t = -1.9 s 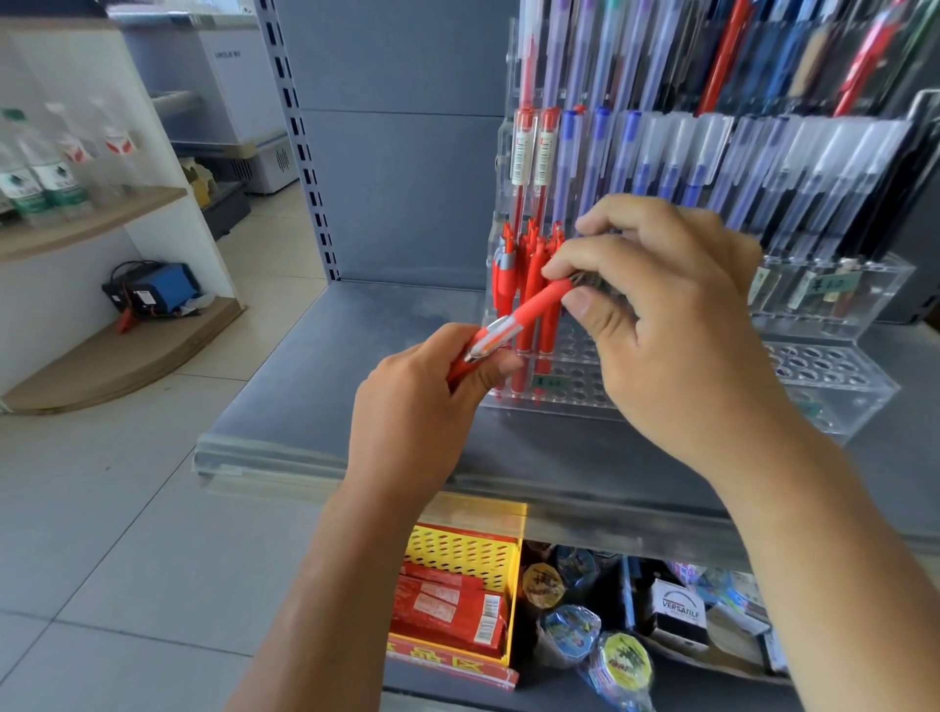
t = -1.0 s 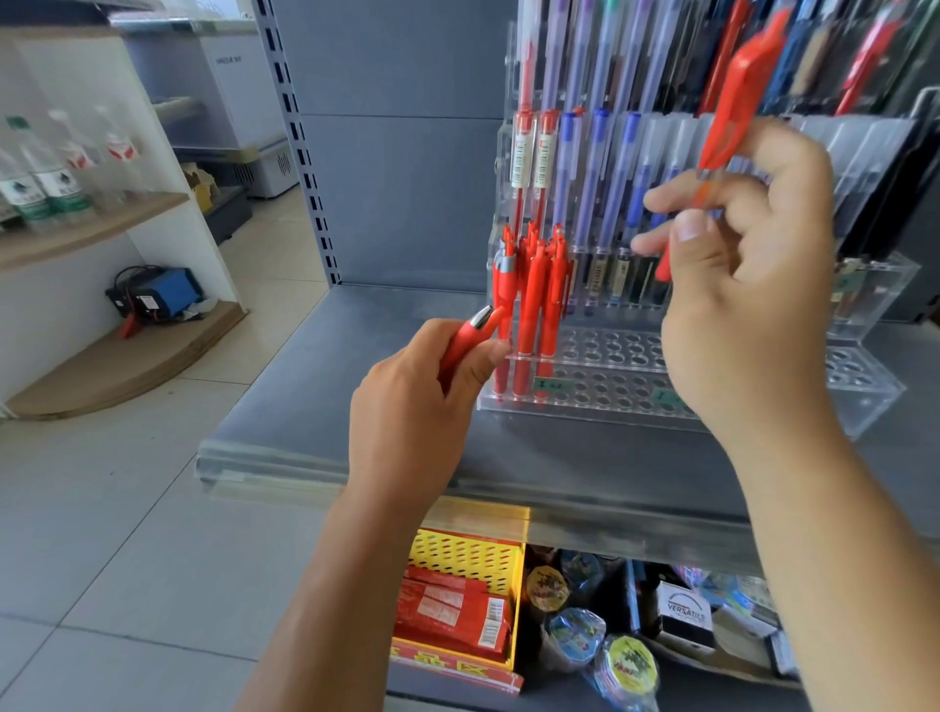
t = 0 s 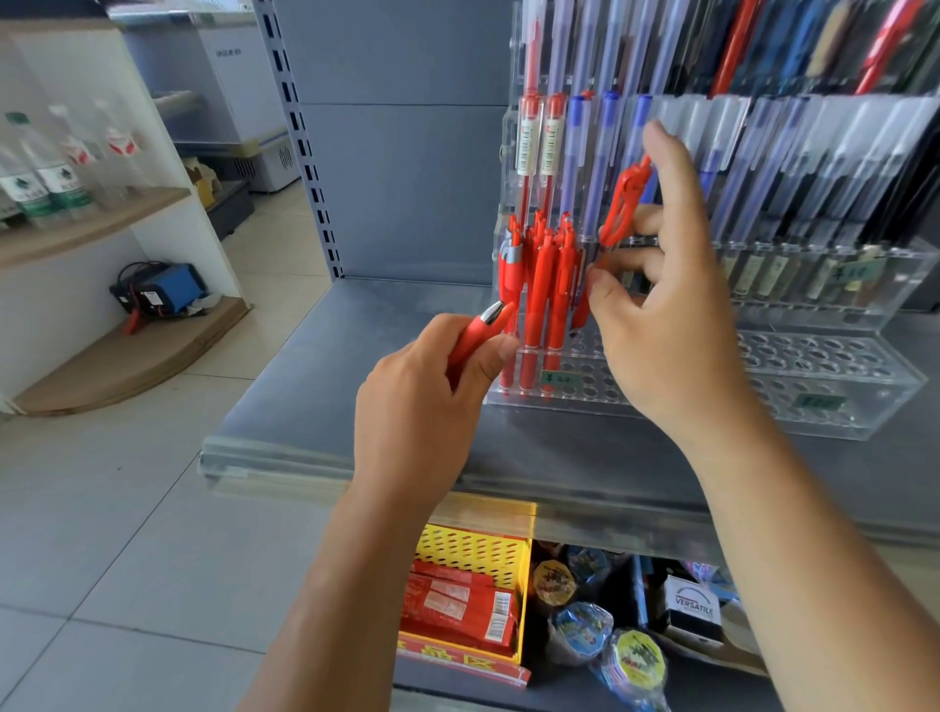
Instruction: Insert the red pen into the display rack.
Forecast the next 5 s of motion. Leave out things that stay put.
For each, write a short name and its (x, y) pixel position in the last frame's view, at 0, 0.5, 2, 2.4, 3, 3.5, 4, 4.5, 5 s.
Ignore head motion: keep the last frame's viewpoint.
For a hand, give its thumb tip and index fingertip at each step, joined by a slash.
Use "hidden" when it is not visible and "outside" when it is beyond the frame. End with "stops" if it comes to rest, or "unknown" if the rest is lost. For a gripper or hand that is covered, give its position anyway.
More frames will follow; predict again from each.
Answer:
red pen with clear barrel: (607, 245) (582, 286) stops
red pen with clear barrel: (472, 338) (474, 338) (526, 330) (515, 353) (611, 264) (686, 204) (676, 232) (655, 250) (598, 283)
left hand: (515, 336)/(484, 349) (514, 337)/(488, 349) (535, 349)/(507, 365) (528, 352)/(517, 342) (524, 343)/(503, 334) (525, 341)/(494, 357) stops
right hand: (585, 262)/(651, 125) (601, 274)/(589, 195) (592, 290)/(567, 276) (514, 360)/(508, 335) (623, 264)/(614, 249) (687, 219)/(666, 185) (664, 246)/(734, 130) (637, 258)/(727, 137) (586, 291)/(605, 186)

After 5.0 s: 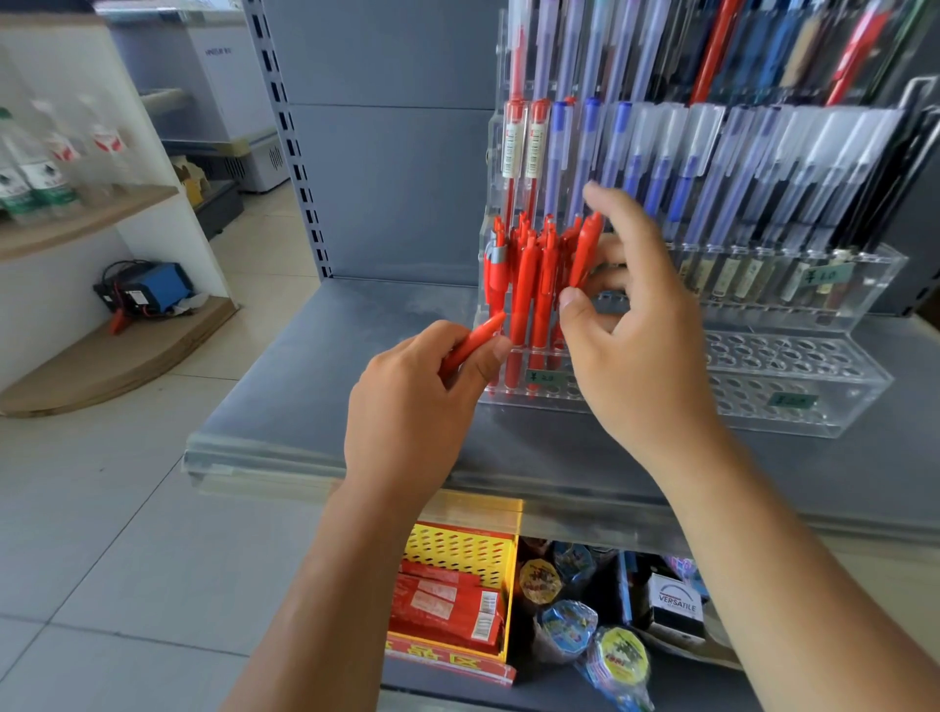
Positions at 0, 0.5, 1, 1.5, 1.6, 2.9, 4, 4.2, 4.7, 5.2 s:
red pen with clear barrel: (577, 282) (571, 286) (577, 261) (577, 261) (577, 261) (577, 261) (577, 261) (577, 261) hidden hidden
solid red pen: (473, 342) (474, 343) (482, 352) (537, 313) (534, 314) (672, 206) (596, 261) (585, 270) (570, 300) (552, 307)
left hand: (506, 338)/(479, 361) (508, 339)/(480, 361) (505, 348)/(481, 365) (504, 347)/(490, 347) (500, 348)/(490, 345) (488, 330)/(478, 334) (477, 332)/(466, 357) (476, 330)/(460, 375) (466, 352)/(436, 398) (490, 367)/(457, 416)
right hand: (568, 291)/(586, 189) (572, 288)/(573, 201) (498, 335)/(485, 321) (606, 273)/(592, 257) (589, 280)/(579, 263) (641, 237)/(764, 65) (578, 278)/(624, 140) (571, 285)/(589, 168) (565, 293)/(574, 201) (643, 309)/(630, 256)

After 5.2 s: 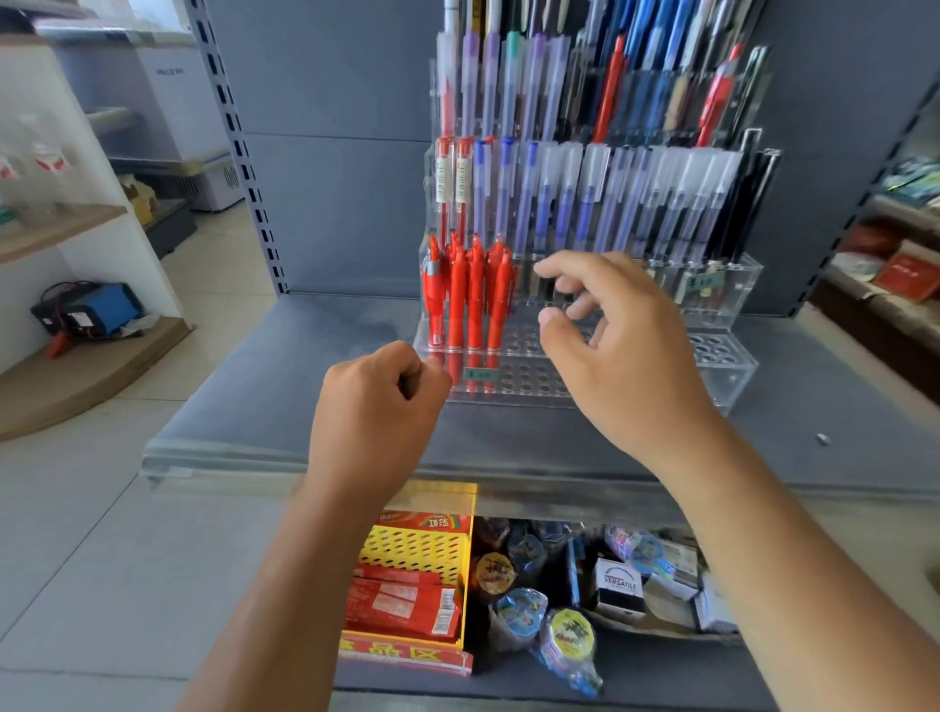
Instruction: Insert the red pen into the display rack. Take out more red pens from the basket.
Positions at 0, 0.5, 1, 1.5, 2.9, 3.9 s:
left hand: (427, 365)/(398, 407) (505, 466)/(477, 502) (502, 671)/(479, 685) outside outside outside
right hand: (548, 311)/(535, 267) (619, 480)/(594, 459) outside outside outside outside

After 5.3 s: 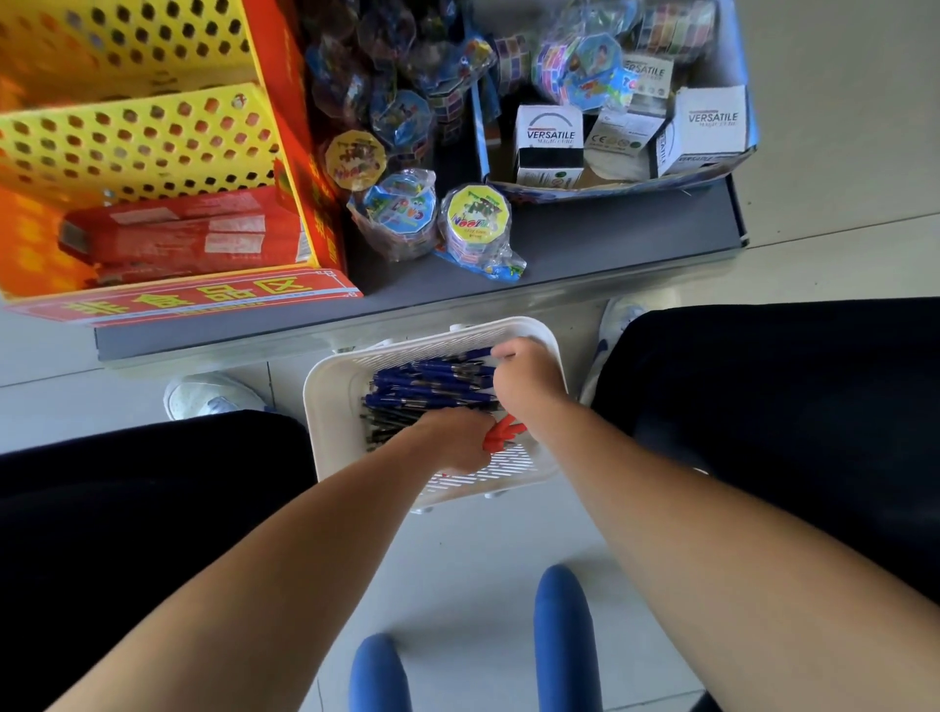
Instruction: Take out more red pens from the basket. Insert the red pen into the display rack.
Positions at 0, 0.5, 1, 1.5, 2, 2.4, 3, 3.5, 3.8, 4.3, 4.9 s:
bunch of red pens: (498, 435) (504, 431) (505, 438) (475, 437) (452, 443) (441, 440) (438, 420) (398, 325) outside hidden hidden
left hand: (488, 446)/(482, 441) (491, 455)/(494, 437) (486, 464)/(490, 446) (442, 471)/(442, 461) (424, 451)/(437, 444) (408, 459)/(419, 447) (412, 438)/(427, 423) (371, 350)/(366, 319) (71, 85)/(81, 21) unknown
right hand: (510, 367)/(495, 348) (508, 365)/(495, 349) (511, 369)/(494, 350) (517, 358)/(496, 360) (511, 346)/(497, 360) (477, 403)/(464, 408) (486, 374)/(473, 383) (511, 303)/(487, 306) outside/(430, 7) unknown

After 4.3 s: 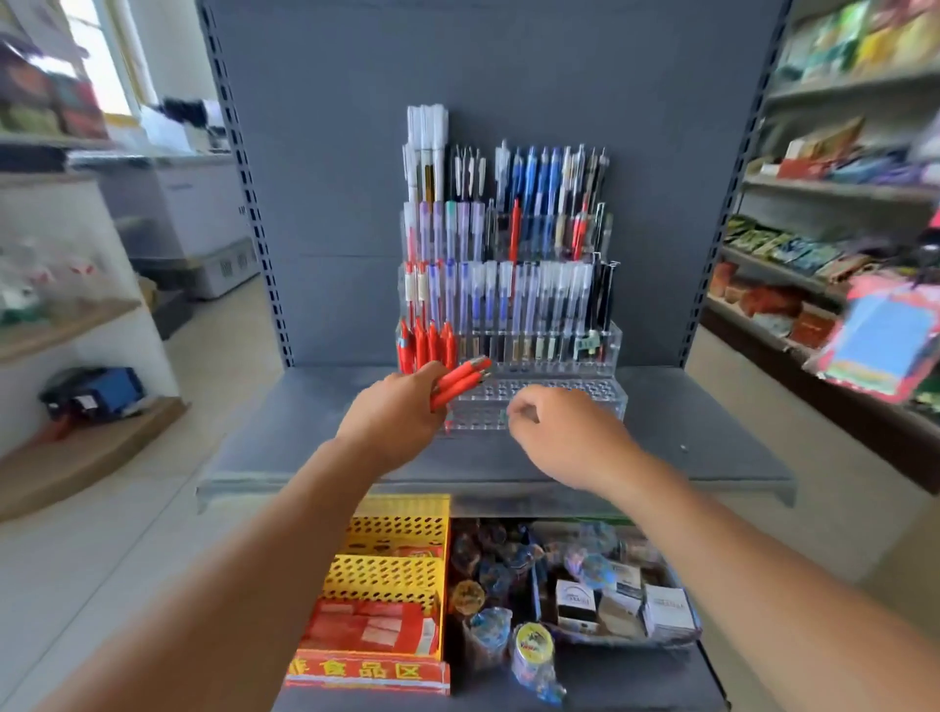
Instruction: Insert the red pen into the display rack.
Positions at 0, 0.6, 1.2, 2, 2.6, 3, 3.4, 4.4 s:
bunch of red pens: (457, 383) (420, 392) (419, 394) (426, 410) (420, 416) (423, 405) (418, 402) (413, 396)
red pen with clear barrel: hidden hidden hidden (427, 395) (429, 397) (471, 338) (501, 316) (469, 337)
left hand: (443, 403)/(440, 392) (436, 405)/(433, 392) (434, 402)/(419, 402) (434, 417)/(428, 406) (434, 414)/(428, 406) (423, 417)/(415, 417) (422, 412)/(413, 409) (425, 403)/(413, 401)
right hand: (511, 410)/(503, 420) (474, 367)/(464, 372) (477, 360)/(460, 361) (437, 378)/(431, 372) (435, 395)/(431, 396) (496, 338)/(481, 331) (501, 327)/(514, 254) (460, 346)/(482, 276)

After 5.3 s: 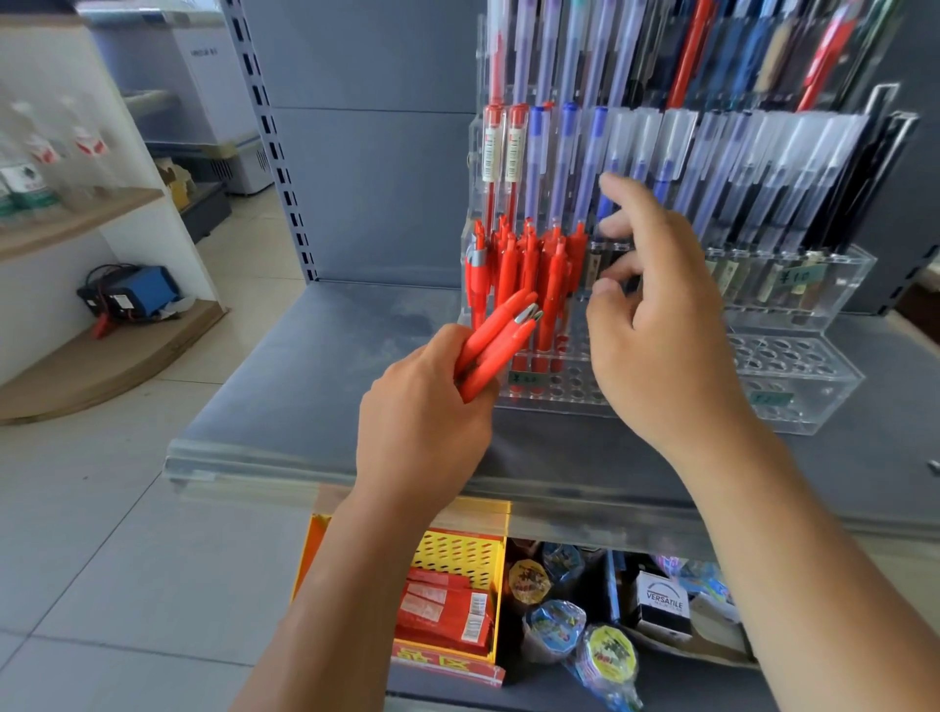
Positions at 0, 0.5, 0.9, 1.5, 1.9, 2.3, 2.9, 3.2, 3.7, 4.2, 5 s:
bunch of red pens: (493, 345) (496, 352) (506, 354) (494, 340) (495, 329) (492, 331) (494, 332) (498, 333) (499, 332) (498, 332) (509, 363)
solid red pen: hidden (488, 384) (495, 388) (531, 350) (549, 325) (686, 219) (662, 235) (636, 245) (607, 262) (575, 296) (582, 256)
left hand: (506, 364)/(486, 352) (507, 385)/(506, 340) (506, 395)/(508, 342) (513, 371)/(491, 355) (514, 361)/(496, 353) (512, 357)/(490, 339) (515, 356)/(493, 335) (517, 357)/(493, 336) (518, 359)/(493, 340) (517, 358)/(494, 343) (526, 379)/(515, 357)
right hand: (607, 281)/(603, 183) (516, 393)/(494, 353) (506, 390)/(496, 363) (535, 356)/(529, 314) (561, 311)/(550, 305) (690, 230)/(735, 151) (635, 254)/(741, 118) (614, 259)/(709, 137) (577, 284)/(653, 165) (569, 299)/(583, 218) (535, 331)/(526, 325)

